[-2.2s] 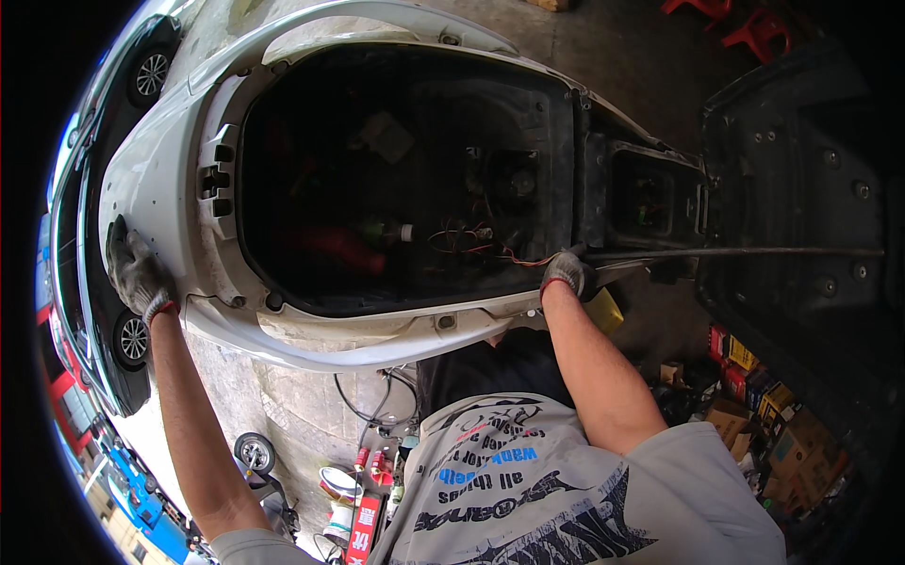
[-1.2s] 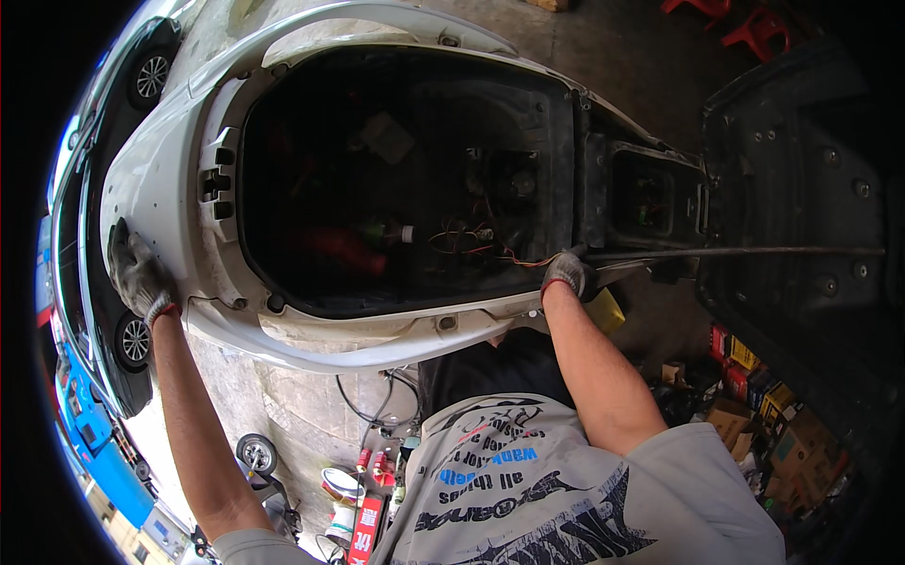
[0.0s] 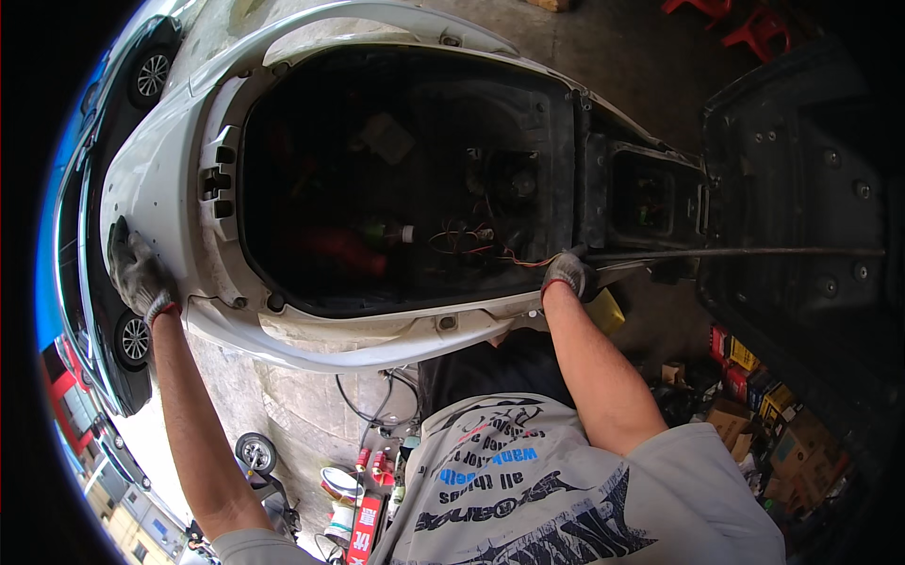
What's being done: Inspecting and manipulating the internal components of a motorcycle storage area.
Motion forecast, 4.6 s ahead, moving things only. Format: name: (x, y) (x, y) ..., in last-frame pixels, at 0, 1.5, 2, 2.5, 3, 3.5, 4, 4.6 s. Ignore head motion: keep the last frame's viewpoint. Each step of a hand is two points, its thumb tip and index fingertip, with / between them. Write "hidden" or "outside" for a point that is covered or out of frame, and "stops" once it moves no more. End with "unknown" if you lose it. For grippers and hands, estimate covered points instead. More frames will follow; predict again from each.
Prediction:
right hand: (575, 246)/(582, 268) (581, 249)/(583, 273) (579, 251)/(583, 270) (572, 249)/(582, 267) (573, 257)/(585, 256) (577, 250)/(587, 271) (580, 247)/(583, 274) (573, 257)/(585, 251)

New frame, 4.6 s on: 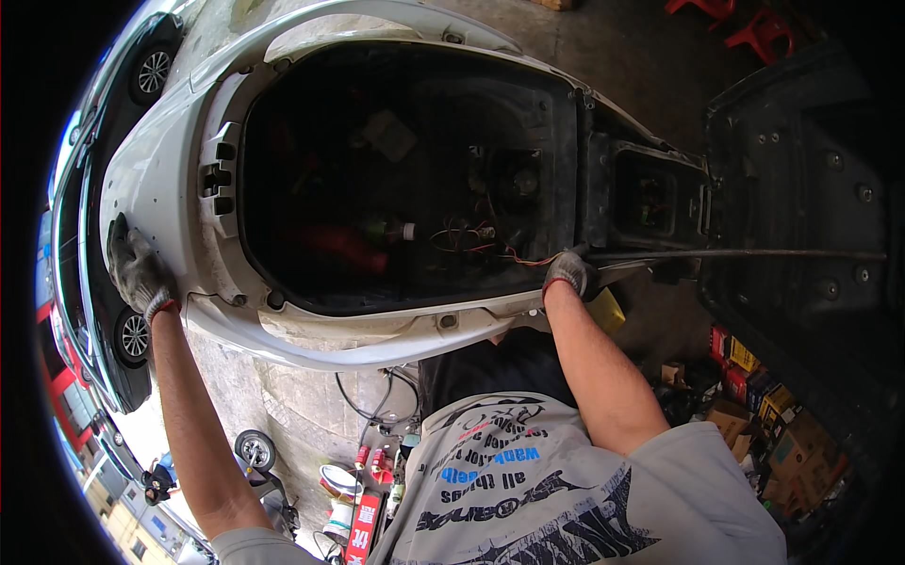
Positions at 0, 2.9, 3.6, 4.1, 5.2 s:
right hand: (575, 256)/(587, 250) (581, 246)/(580, 272) (585, 245)/(586, 275) stops

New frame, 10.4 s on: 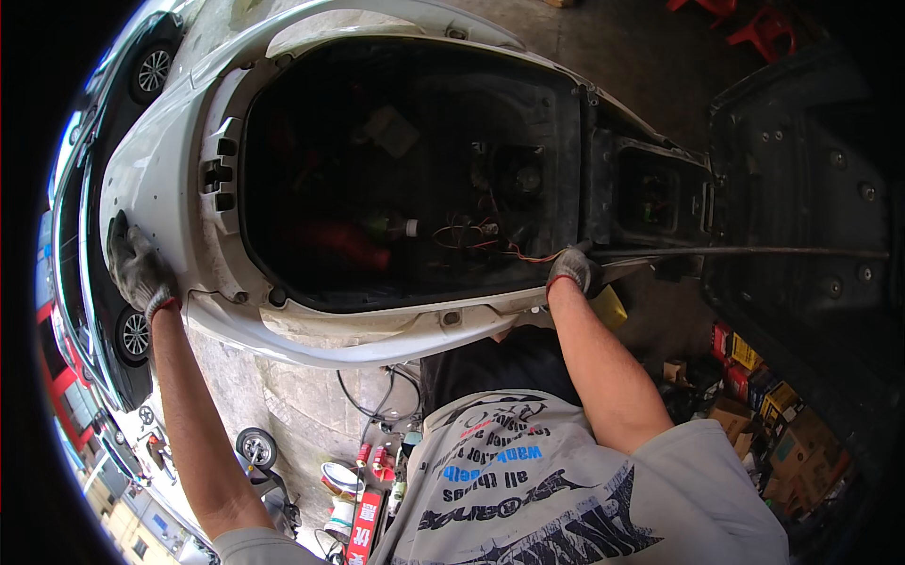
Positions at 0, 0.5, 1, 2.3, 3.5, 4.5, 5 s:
right hand: (589, 243)/(586, 272) (581, 251)/(593, 257) (576, 242)/(588, 267) (583, 245)/(593, 269) (574, 252)/(590, 247) (576, 239)/(585, 265) (580, 243)/(588, 266)

